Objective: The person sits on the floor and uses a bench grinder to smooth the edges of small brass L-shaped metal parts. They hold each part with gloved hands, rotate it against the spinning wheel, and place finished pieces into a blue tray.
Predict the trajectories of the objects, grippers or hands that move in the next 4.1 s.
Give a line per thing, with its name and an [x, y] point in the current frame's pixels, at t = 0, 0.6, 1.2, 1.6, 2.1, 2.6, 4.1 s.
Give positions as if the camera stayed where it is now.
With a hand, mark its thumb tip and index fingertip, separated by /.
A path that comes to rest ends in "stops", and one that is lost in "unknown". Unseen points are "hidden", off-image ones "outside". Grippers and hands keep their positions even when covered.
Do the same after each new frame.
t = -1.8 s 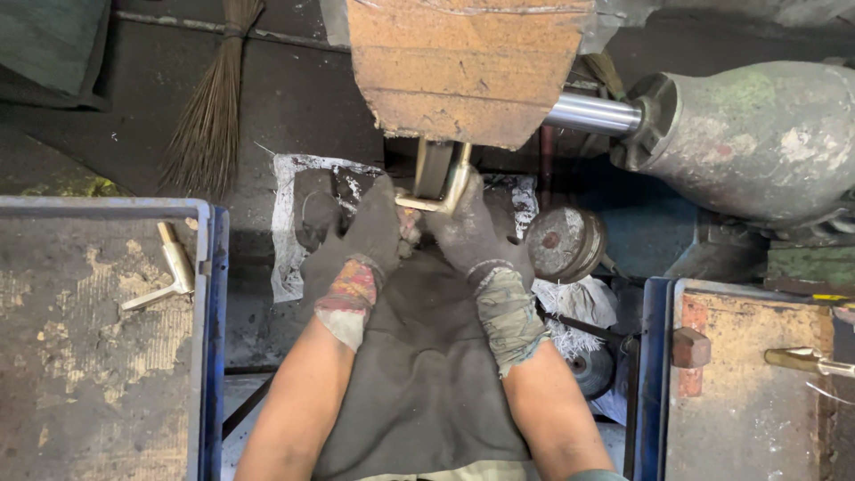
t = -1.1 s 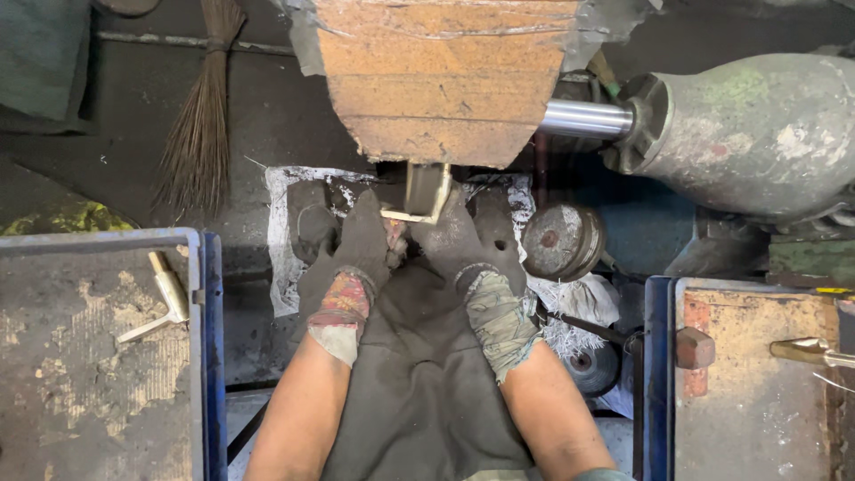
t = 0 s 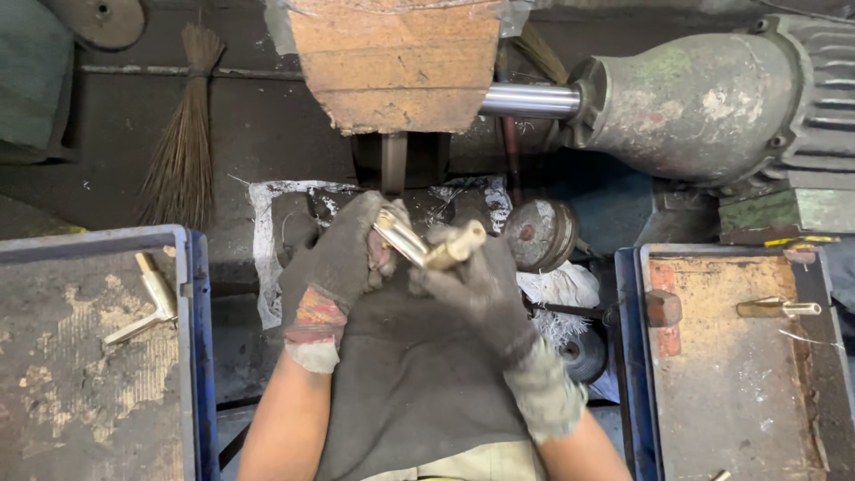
brass L-shaped part: [427, 251] [440, 319] [437, 326] [433, 320] [422, 213] [403, 203] [431, 213]
left hand: [370, 204]/[397, 226] [419, 224]/[439, 234] [420, 227]/[440, 240] [417, 226]/[433, 236] [361, 201]/[378, 205] [348, 196]/[356, 203] [379, 198]/[398, 209]
right hand: [425, 282]/[434, 248] [426, 348]/[496, 286] [427, 349]/[482, 289] [417, 345]/[475, 282] [426, 233]/[426, 215] [407, 206]/[412, 185] [433, 191]/[442, 194]

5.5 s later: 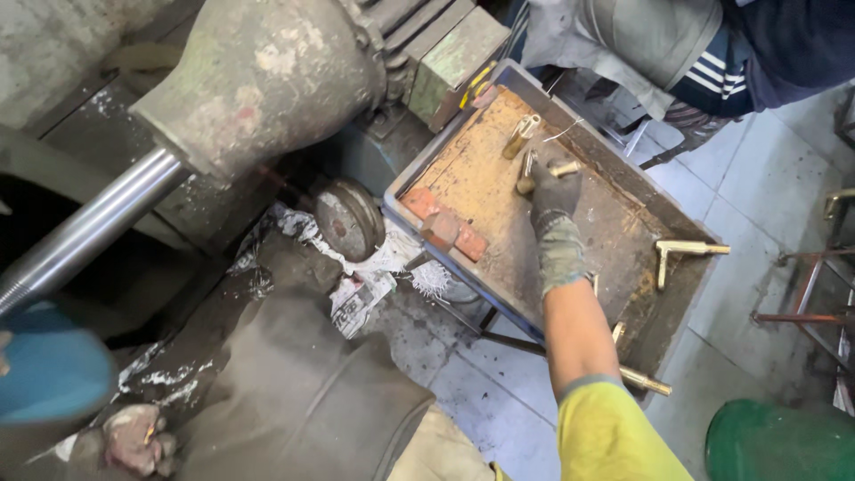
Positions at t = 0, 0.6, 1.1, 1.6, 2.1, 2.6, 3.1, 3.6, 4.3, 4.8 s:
brass L-shaped part: [542, 170] [518, 148] stops
reddish-brown polishing compound block: [442, 228] [442, 228] [389, 226] [132, 390] [117, 390] [350, 205] [464, 196] [470, 202] stops
right hand: [536, 160]/[549, 162] [497, 202]/[518, 179] [369, 262]/[377, 213] [83, 449]/[93, 442] [68, 443]/[67, 442] [307, 266]/[304, 229] [410, 226]/[427, 184] [210, 355]/[114, 376] [133, 479]/[104, 456] outside

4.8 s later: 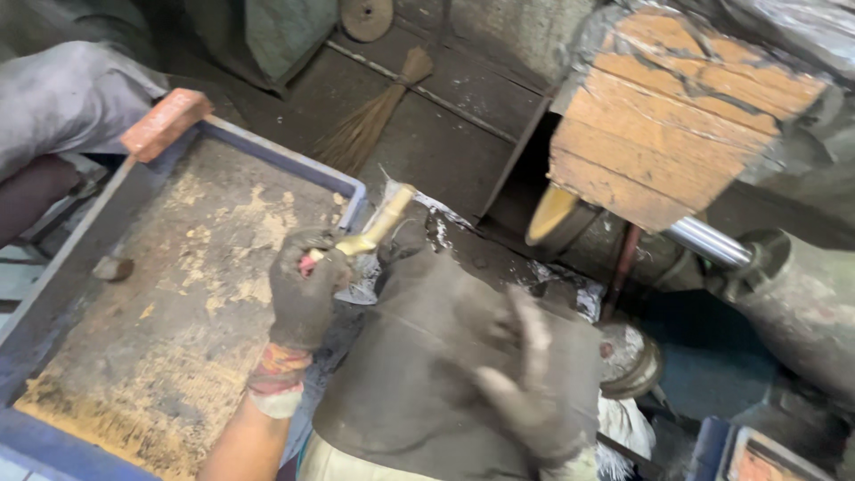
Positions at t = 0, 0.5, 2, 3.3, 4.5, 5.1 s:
brass L-shaped part: [363, 238] [524, 281] [564, 328] [536, 248] [538, 254] [531, 244]
left hand: [338, 254]/[333, 241] [454, 307]/[456, 287] [572, 330]/[557, 289] [513, 231]/[516, 250] [513, 227]/[519, 246] [508, 233]/[515, 251]
right hand: [485, 365]/[519, 292] [448, 341]/[470, 277] [583, 358]/[544, 359] [576, 266]/[548, 284] [577, 272]/[568, 276] [576, 257]/[542, 272]

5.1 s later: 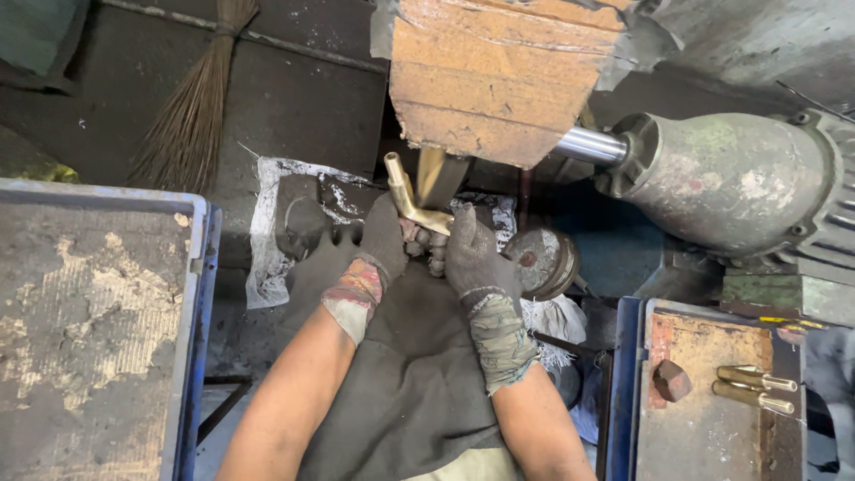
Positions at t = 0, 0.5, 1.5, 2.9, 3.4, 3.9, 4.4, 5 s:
left hand: [395, 193]/[408, 211] [393, 194]/[408, 205] [388, 190]/[402, 194] [422, 213]/[410, 187] [414, 200]/[410, 185] [414, 194]/[411, 185] [419, 190]/[416, 184] [412, 187]/[414, 185]
right hand: [462, 207]/[435, 232] [460, 206]/[428, 228] [464, 206]/[430, 228] [465, 197]/[439, 214] [460, 197]/[428, 220] [456, 195]/[421, 217] [455, 192]/[431, 219] [455, 194]/[434, 219]

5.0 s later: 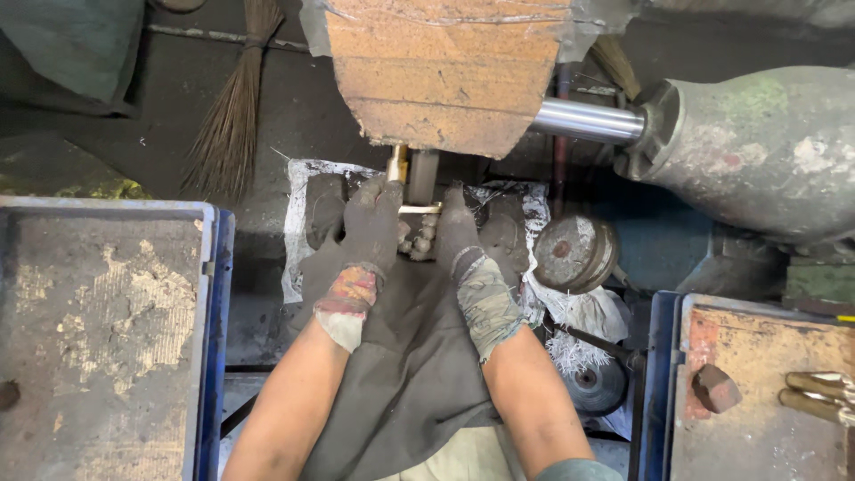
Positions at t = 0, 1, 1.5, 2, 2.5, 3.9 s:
brass L-shaped part: [401, 195] [408, 223] [401, 212] [377, 212] [365, 234] [461, 230]
left hand: [396, 185]/[401, 183] [399, 236]/[395, 203] [399, 219]/[387, 197] [383, 198]/[371, 191] [384, 210]/[367, 215] [423, 220]/[440, 225]
right hand: [457, 188]/[435, 216] [416, 228]/[411, 213] [409, 226]/[398, 220] [400, 225]/[392, 231] [403, 258]/[391, 258] [461, 242]/[468, 220]

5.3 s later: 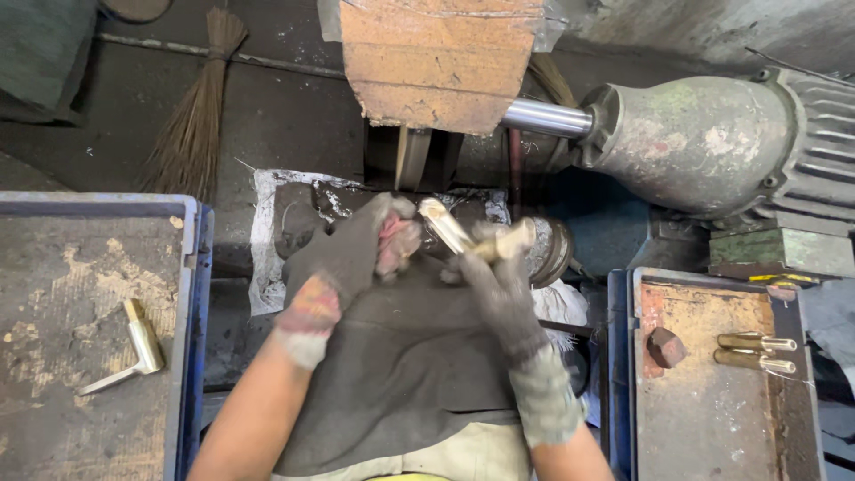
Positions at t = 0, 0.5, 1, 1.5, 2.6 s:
brass L-shaped part: [468, 243] [493, 294] [497, 304] [480, 289] [424, 202]
left hand: [385, 201]/[402, 218] [354, 282]/[347, 245] [350, 293]/[338, 264] [372, 221]/[399, 235] [395, 194]/[409, 202]
right hand: [471, 253]/[475, 235] [481, 312]/[504, 288] [486, 322]/[504, 291] [466, 306]/[486, 278] [411, 206]/[424, 184]

